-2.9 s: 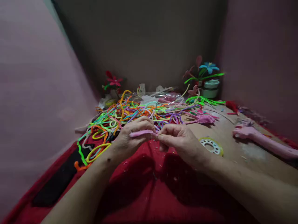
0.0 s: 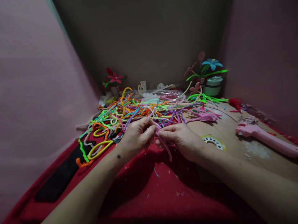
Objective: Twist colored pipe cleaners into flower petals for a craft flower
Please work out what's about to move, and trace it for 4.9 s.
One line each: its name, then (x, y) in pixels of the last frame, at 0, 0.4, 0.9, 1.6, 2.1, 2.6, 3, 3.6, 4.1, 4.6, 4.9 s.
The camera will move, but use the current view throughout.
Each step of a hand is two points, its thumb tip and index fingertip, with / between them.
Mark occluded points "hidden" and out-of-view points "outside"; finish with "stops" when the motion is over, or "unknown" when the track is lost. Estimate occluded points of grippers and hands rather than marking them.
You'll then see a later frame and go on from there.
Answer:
pink pipe cleaner petal: (158, 133) (161, 130) (157, 134) (160, 134) (160, 133) (159, 132) (160, 134) (168, 125) (167, 124) (164, 125) (162, 128)
left hand: (158, 127)/(157, 132) (162, 129)/(163, 128) (159, 126)/(156, 132) (162, 130)/(158, 137) (163, 129)/(159, 135) (156, 121)/(155, 125) (162, 130)/(160, 135) (163, 137)/(173, 137) (168, 146)/(174, 145) (163, 133)/(169, 133) (160, 134)/(160, 137)
right hand: (156, 133)/(158, 142) (155, 134)/(159, 142) (156, 140)/(155, 146) (157, 141)/(160, 148) (157, 138)/(157, 144) (158, 140)/(159, 143) (158, 140)/(158, 144) (166, 129)/(170, 130) (165, 131)/(169, 131) (165, 133)/(169, 134) (165, 135)/(168, 137)

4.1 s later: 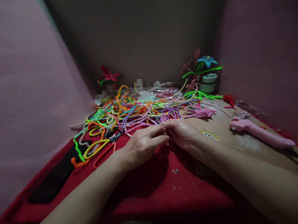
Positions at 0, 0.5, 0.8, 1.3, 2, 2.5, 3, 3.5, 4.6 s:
pink pipe cleaner petal: (163, 121) (159, 122) (158, 125) (156, 128) (158, 130) (158, 129) (159, 125) (158, 128) (160, 122)
left hand: (164, 142)/(170, 141) (159, 129)/(165, 129) (156, 131)/(156, 134) (155, 138)/(155, 140) (153, 139)/(152, 143) (154, 139)/(155, 141) (159, 134)/(162, 138) (156, 140)/(161, 138) (155, 135)/(160, 141)
right hand: (161, 128)/(165, 128) (161, 130)/(165, 131) (161, 132)/(164, 134) (159, 135)/(160, 138) (160, 137)/(161, 138) (159, 138)/(160, 141) (158, 134)/(162, 134) (158, 136)/(159, 134) (158, 126)/(162, 130)

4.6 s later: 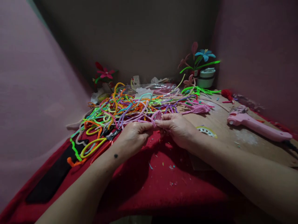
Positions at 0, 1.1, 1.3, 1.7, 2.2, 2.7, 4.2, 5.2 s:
left hand: (151, 132)/(157, 138) (158, 127)/(156, 134) (159, 127)/(158, 134) (158, 125)/(156, 127) (163, 130)/(162, 133) (159, 124)/(156, 129) (153, 124)/(150, 124) (153, 126)/(151, 125)
right hand: (154, 123)/(159, 126) (154, 124)/(157, 127) (151, 123)/(158, 128) (154, 123)/(158, 125) (155, 118)/(155, 117) (155, 117)/(158, 120) (156, 120)/(157, 122) (156, 116)/(160, 119)

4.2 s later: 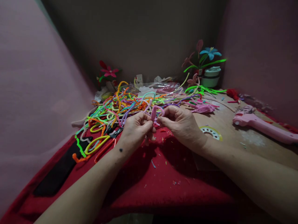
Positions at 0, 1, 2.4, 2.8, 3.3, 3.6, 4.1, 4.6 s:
pink pipe cleaner petal: (156, 114) (156, 115) (164, 123) (163, 123) (163, 124) (162, 123) (159, 119) (156, 130)
left hand: (156, 123)/(153, 123) (157, 124)/(154, 123) (161, 130)/(163, 129) (158, 130)/(161, 132) (163, 129)/(163, 134) (164, 129)/(159, 134) (162, 127)/(157, 132) (158, 121)/(157, 125)
right hand: (159, 118)/(160, 120) (159, 115)/(164, 118) (160, 113)/(163, 122) (162, 111)/(162, 116) (159, 114)/(161, 123) (160, 112)/(163, 123) (156, 120)/(160, 124) (154, 129)/(161, 136)

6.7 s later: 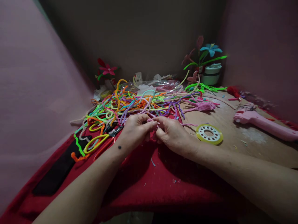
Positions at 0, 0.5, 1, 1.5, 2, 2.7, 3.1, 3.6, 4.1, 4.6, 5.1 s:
pink pipe cleaner petal: (152, 124) (153, 125) (154, 125) (153, 124) (157, 123) (155, 117) (163, 107) (167, 107) (176, 99) (170, 104) (169, 106)
left hand: (159, 123)/(154, 128) (155, 118)/(150, 128) (156, 119)/(151, 124) (158, 119)/(153, 126) (155, 119)/(155, 125) (147, 110)/(145, 119) (166, 120)/(166, 125) (173, 124)/(170, 128) (178, 133)/(176, 135) (173, 128)/(172, 134) (175, 128)/(171, 134)
right hand: (158, 131)/(148, 130) (151, 132)/(153, 137) (151, 131)/(153, 137) (151, 131)/(154, 137) (154, 130)/(156, 136) (152, 122)/(157, 129) (159, 111)/(161, 116) (162, 111)/(164, 117) (171, 99)/(176, 106) (165, 105)/(169, 114) (164, 107)/(169, 115)

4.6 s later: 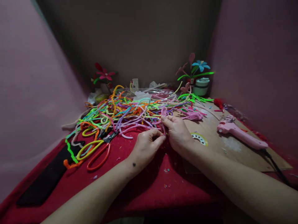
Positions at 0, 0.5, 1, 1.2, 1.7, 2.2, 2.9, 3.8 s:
pink pipe cleaner petal: (164, 114) (164, 116) (158, 120) (155, 122) (153, 124) (150, 131) stops
left hand: (167, 137)/(165, 142) (168, 137)/(165, 142) (157, 128)/(151, 139) (154, 131)/(150, 138) (150, 122)/(150, 130) (151, 125)/(150, 130) (151, 127)/(151, 130) (153, 127)/(148, 133)
right hand: (160, 116)/(163, 123) (159, 117)/(163, 124) (154, 123)/(159, 130) (152, 123)/(157, 132) (150, 127)/(157, 134) (147, 138)/(151, 142) (151, 136)/(153, 144) (148, 136)/(153, 142)

